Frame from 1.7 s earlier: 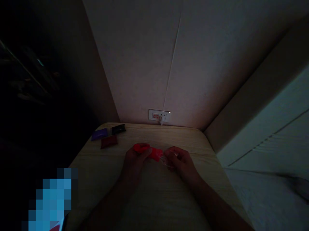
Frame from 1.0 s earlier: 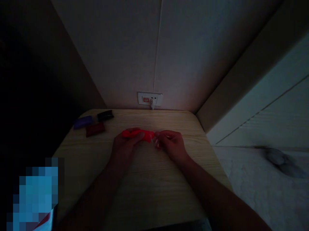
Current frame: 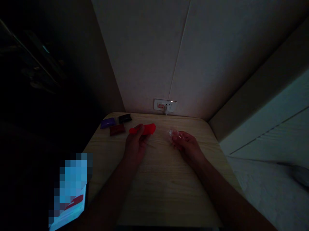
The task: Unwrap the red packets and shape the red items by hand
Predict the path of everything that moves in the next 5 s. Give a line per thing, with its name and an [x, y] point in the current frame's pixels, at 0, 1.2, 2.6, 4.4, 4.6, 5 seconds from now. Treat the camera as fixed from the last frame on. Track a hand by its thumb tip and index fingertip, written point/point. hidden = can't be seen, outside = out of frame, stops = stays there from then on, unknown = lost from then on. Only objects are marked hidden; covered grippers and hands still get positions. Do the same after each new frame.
bright red clay: [143, 130] [149, 151] [153, 158] [148, 148] [146, 147] [143, 145]
clear plastic wrapper: [173, 136] [164, 141] [171, 155] [139, 119] stops
left hand: [145, 126]/[142, 127] [161, 134]/[158, 137] [169, 145]/[164, 150] [149, 131]/[153, 135] unknown
right hand: [173, 137]/[174, 135] [172, 139]/[171, 143] [171, 141]/[170, 145] [152, 126]/[147, 122] [162, 131]/[158, 132] [149, 126]/[141, 119]

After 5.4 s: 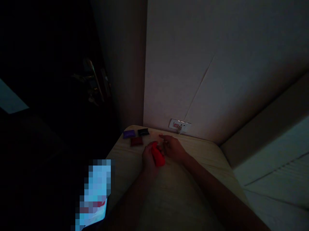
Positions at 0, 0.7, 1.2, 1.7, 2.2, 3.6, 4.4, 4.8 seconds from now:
bright red clay: [157, 155] [179, 152] [179, 154] [184, 154] [183, 156] [187, 155] [187, 152] [185, 155]
left hand: [155, 143]/[157, 142] [178, 154]/[174, 144] [179, 151]/[178, 151] [187, 156]/[183, 149] [183, 152]/[181, 151] [183, 156]/[180, 148] [184, 156]/[180, 152] [187, 162]/[181, 150]
right hand: [165, 144]/[159, 137] [185, 157]/[184, 149] [183, 162]/[184, 146] [183, 160]/[184, 154] [184, 159]/[183, 156] [193, 153]/[192, 157] [193, 152]/[191, 148] [191, 155]/[186, 151]

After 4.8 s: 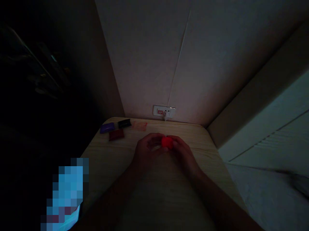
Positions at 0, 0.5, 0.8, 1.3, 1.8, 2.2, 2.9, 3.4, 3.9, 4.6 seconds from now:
bright red clay: [167, 142] [162, 141] [163, 141] [170, 148] [174, 146] [172, 147] [177, 151] [181, 154] [180, 151] [168, 143]
left hand: [168, 150]/[162, 137] [162, 140]/[157, 134] [161, 141]/[157, 135] [176, 159]/[173, 143] [174, 158]/[170, 141] [168, 154]/[168, 142] [173, 158]/[171, 139] [168, 153]/[170, 140] [168, 150]/[169, 140] [170, 148]/[167, 138]
right hand: [172, 141]/[168, 138] [167, 147]/[162, 141] [166, 148]/[163, 140] [174, 148]/[164, 139] [183, 138]/[167, 141] [179, 148]/[167, 140] [177, 140]/[172, 144] [176, 139]/[180, 152] [180, 138]/[177, 148] [182, 140]/[173, 135]

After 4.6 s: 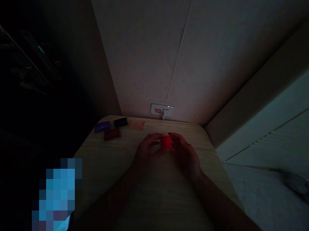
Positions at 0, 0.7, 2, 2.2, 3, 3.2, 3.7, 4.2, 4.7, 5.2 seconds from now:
bright red clay: [166, 142] [165, 145] [169, 146] [166, 142] [167, 144] [171, 141] [170, 141] [170, 141] [172, 138] [169, 140]
clear plastic wrapper: [137, 124] [137, 124] [137, 124] [137, 124] [137, 124] [137, 124] [137, 126] [136, 127] [155, 139] [157, 141]
left hand: [169, 148]/[166, 138] [163, 144]/[165, 141] [173, 154]/[167, 140] [169, 146]/[164, 133] [164, 142]/[166, 139] [152, 141]/[154, 137] [144, 138]/[142, 134] [149, 141]/[145, 131] [156, 146]/[161, 138] [154, 143]/[156, 139]
right hand: [180, 140]/[172, 135] [176, 142]/[170, 137] [164, 155]/[168, 140] [162, 155]/[167, 135] [164, 151]/[166, 139] [167, 146]/[171, 136] [167, 146]/[171, 136] [168, 145]/[171, 136] [170, 142]/[173, 135] [165, 145]/[171, 135]

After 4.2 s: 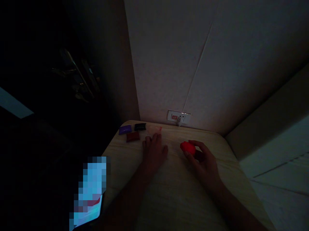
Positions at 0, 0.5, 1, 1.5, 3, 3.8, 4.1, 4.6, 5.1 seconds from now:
bright red clay: [188, 148] [189, 145] [186, 147] [184, 143] [177, 145] stops
clear plastic wrapper: [155, 132] [175, 144] [178, 146] [177, 148] [177, 148] [177, 148] [177, 148] hidden hidden
dark red clay packet: [133, 137] hidden hidden hidden hidden hidden hidden hidden [159, 144]
left hand: [165, 146]/[161, 136] [173, 151]/[177, 144] [171, 148]/[173, 144] [168, 148]/[170, 148] [167, 148]/[172, 138] [169, 148]/[171, 138] [165, 145]/[166, 135] [138, 140]/[137, 132] [158, 145]/[158, 141]
right hand: [185, 151]/[189, 143] [188, 148]/[190, 142] [183, 151]/[188, 142] [184, 148]/[187, 139] [180, 149]/[180, 140] [176, 152]/[178, 139] [180, 147]/[185, 138] [188, 144]/[188, 139] [193, 142]/[192, 139]

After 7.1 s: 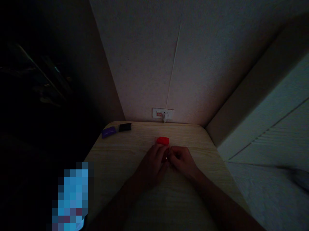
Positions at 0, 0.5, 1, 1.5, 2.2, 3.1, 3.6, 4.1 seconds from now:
dark red clay packet: [166, 155] [164, 155] [161, 154] [162, 155] [161, 155] [162, 160] [162, 160] [160, 154]
left hand: [168, 162]/[171, 148] [167, 161]/[169, 147] [165, 158]/[166, 146] [160, 157]/[161, 160] [157, 156]/[157, 162] [169, 168]/[167, 149] [170, 170]/[168, 151] [165, 157]/[163, 146]
right hand: [168, 157]/[171, 162] [169, 153]/[170, 163] [166, 155]/[166, 164] [164, 158]/[167, 167] [165, 158]/[168, 165] [169, 153]/[168, 160] [169, 153]/[170, 160] [169, 153]/[166, 154]

